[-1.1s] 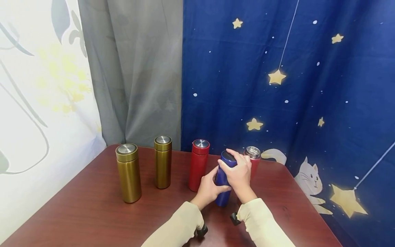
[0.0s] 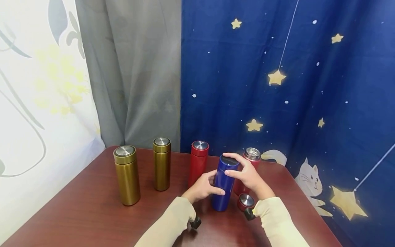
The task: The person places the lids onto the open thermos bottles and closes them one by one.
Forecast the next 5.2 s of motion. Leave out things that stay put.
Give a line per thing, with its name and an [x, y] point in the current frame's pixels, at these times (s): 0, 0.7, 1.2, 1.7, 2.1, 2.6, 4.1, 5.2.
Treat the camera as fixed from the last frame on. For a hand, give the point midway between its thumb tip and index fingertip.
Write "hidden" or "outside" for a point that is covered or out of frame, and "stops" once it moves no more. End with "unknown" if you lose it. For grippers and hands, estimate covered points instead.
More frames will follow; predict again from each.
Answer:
left hand: [222, 182] [222, 181] [222, 179] [220, 175] [219, 174] [213, 177] [221, 188] [239, 181]
right hand: [222, 163] [220, 163] [218, 161] [217, 157] [219, 154] [228, 167] [234, 201] [237, 206]

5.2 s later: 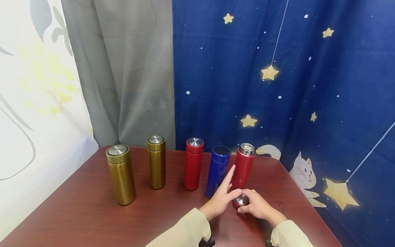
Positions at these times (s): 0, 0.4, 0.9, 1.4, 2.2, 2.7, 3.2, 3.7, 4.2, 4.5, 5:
red thermos bottle: [243, 167] [243, 167] [243, 167] [241, 165] [239, 163] [239, 164] [241, 167] [240, 169] [242, 173] [243, 175] [245, 176]
red lid with steel top: [241, 200] [241, 203] [243, 205] [248, 205] [255, 201] [259, 190] [267, 173] [263, 155] [258, 153] [256, 152] [253, 151]
left hand: [234, 177] [237, 172] [241, 172] [238, 171] [239, 170] [238, 171] [239, 174] [241, 176] [242, 179] stops
right hand: [233, 202] [234, 204] [238, 208] [242, 208] [249, 203] [253, 189] [264, 171] [261, 152] [253, 151] [251, 150] [247, 149]

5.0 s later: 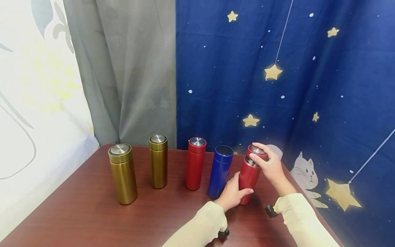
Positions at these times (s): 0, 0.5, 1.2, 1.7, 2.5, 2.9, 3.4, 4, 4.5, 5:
right hand: [249, 150] [249, 153] [249, 156] [248, 156] [251, 157] [254, 160] [251, 159] [253, 155] [257, 159] [262, 163]

